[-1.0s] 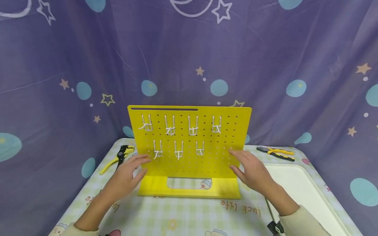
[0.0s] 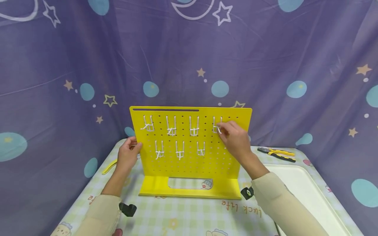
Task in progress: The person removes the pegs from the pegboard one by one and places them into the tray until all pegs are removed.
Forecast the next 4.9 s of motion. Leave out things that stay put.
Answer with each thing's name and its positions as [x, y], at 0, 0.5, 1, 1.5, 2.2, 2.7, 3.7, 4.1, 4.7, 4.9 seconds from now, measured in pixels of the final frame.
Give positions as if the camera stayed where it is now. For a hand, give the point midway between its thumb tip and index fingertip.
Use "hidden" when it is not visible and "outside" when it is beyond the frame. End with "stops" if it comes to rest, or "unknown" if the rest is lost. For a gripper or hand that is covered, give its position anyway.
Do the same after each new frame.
white pegboard hook: [217, 127] [217, 126] [217, 126] [217, 126] [217, 126] [217, 127] [217, 126] [225, 131] [247, 146] [255, 152]
right hand: [213, 127] [213, 126] [214, 126] [213, 127] [213, 127] [213, 127] [213, 128] [222, 131] [245, 147] [253, 153]

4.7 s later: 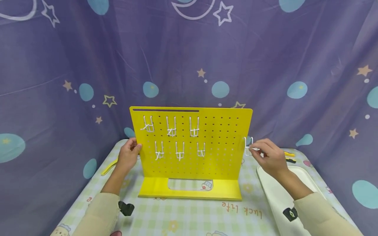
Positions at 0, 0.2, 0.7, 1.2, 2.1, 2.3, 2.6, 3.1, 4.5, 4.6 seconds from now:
white pegboard hook: [248, 147] [256, 154] [271, 168] [272, 178] stops
right hand: [246, 148] [254, 154] [269, 169] [270, 177] [270, 166] [265, 160] [254, 158] [235, 150] [197, 152] [197, 152]

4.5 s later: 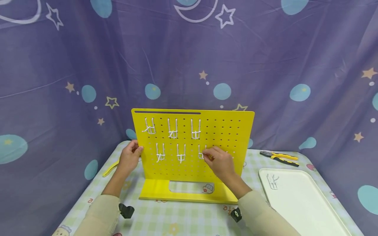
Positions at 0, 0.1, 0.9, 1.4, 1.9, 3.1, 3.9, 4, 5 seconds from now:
white pegboard hook: [202, 153] [202, 153] [202, 153] [212, 154] [237, 156] [291, 174] [287, 182] stops
right hand: [199, 154] [199, 154] [198, 155] [208, 155] [233, 158] [286, 175] [290, 171] [288, 166] [247, 149]

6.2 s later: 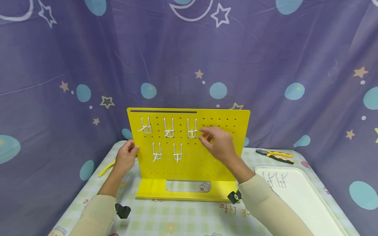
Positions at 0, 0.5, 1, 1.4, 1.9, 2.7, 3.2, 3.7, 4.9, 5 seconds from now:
white pegboard hook: [192, 130] [192, 130] [192, 130] [192, 129] [194, 133] [227, 152] [252, 159] [277, 163] [295, 181] [294, 182]
right hand: [195, 135] [188, 131] [188, 130] [187, 130] [190, 134] [222, 155] [248, 162] [274, 165] [293, 178] [294, 177]

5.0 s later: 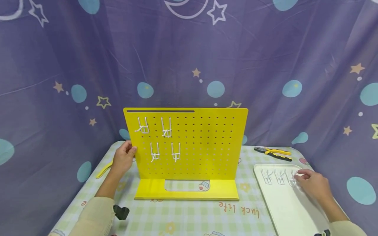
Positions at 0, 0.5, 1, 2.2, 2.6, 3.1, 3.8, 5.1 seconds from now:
white pegboard hook: [175, 154] [175, 154] [175, 154] [175, 154] [175, 154] [175, 154] [175, 154] [185, 154]
right hand: [292, 174] [290, 164] [269, 158] [205, 155] [190, 155] [175, 156] [171, 154] [181, 157]

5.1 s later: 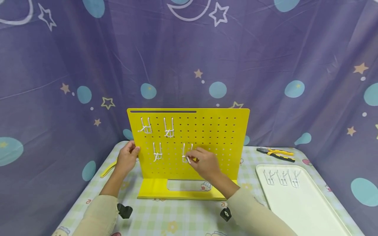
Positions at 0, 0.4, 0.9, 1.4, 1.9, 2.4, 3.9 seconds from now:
white pegboard hook: [187, 154] [198, 154] [217, 162] [242, 170] [262, 183] [276, 194] [277, 195]
right hand: [183, 157] [193, 157] [212, 165] [238, 173] [258, 185] [272, 193] [275, 169]

